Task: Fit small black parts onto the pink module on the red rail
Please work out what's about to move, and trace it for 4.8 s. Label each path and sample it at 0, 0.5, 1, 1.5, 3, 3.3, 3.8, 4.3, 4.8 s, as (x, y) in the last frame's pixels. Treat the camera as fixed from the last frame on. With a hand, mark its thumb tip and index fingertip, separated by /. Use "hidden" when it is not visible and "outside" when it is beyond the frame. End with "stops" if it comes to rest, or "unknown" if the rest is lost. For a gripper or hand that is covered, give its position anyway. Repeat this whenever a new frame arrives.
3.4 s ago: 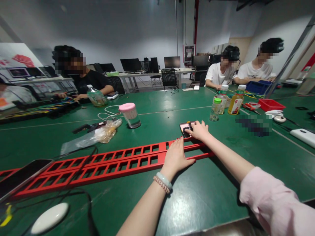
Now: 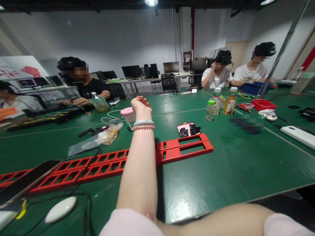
small black plastic part: hidden hidden hidden (186, 135) (180, 141) stops
left hand: (140, 99)/(139, 98) (159, 102)/(159, 102) (181, 136)/(181, 139) (177, 143)/(178, 139) (182, 152)/(180, 142) stops

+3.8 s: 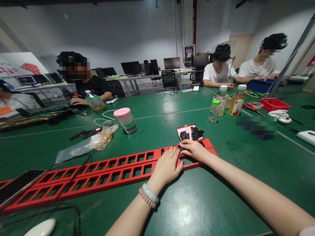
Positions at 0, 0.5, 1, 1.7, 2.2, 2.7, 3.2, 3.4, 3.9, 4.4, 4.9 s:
small black plastic part: hidden hidden hidden hidden hidden hidden (189, 134) (189, 134) (189, 135) (186, 143) (185, 148)
right hand: (181, 152)/(178, 147) (181, 152)/(178, 148) (181, 153)/(179, 150) (185, 140)/(184, 138) (187, 140)/(186, 133) (187, 140)/(186, 133) (187, 140)/(188, 139) (188, 140)/(187, 137) (188, 138)/(186, 132) (188, 147)/(183, 140) (188, 151)/(183, 144)

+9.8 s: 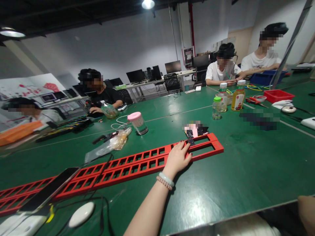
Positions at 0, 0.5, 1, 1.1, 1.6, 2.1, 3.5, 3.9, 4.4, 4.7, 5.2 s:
small black plastic part: hidden hidden hidden hidden hidden hidden hidden (197, 130) (194, 135) (192, 136) (192, 138)
left hand: (191, 154)/(190, 144) (190, 153)/(189, 143) (190, 152)/(189, 143) (191, 152)/(190, 142) (192, 152)/(191, 142) (191, 151)/(191, 142) (190, 150)/(190, 141) (190, 150)/(189, 140) (189, 148)/(187, 138) (188, 141)/(187, 140) (191, 143)/(190, 136)

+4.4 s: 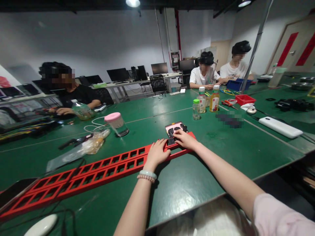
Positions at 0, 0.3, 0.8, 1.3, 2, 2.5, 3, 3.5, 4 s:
left hand: (169, 149)/(167, 140) (168, 143)/(167, 142) (171, 145)/(170, 138) stops
right hand: (176, 141)/(172, 137) (175, 142)/(171, 137) (174, 143)/(170, 138) (174, 143)/(170, 139) (174, 143)/(170, 141) (174, 144)/(170, 141) (173, 145)/(170, 142) (174, 141)/(172, 140) (177, 136)/(178, 135)

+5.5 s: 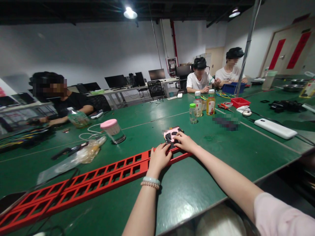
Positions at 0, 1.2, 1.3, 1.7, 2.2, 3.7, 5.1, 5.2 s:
small black plastic part: hidden hidden hidden hidden hidden (183, 131) (177, 140) (176, 142)
left hand: (171, 152)/(171, 145) (171, 151)/(174, 146) (171, 151)/(174, 146) (171, 149)/(173, 145) (171, 147)/(173, 143) (170, 151)/(173, 145) (177, 153)/(179, 146) (177, 152)/(178, 146)
right hand: (175, 145)/(173, 140) (174, 146)/(173, 142) (174, 146)/(173, 142) (174, 146)/(174, 143) (173, 144)/(174, 142) (182, 135)/(181, 131) (177, 142)/(175, 142) (177, 142)/(175, 142)

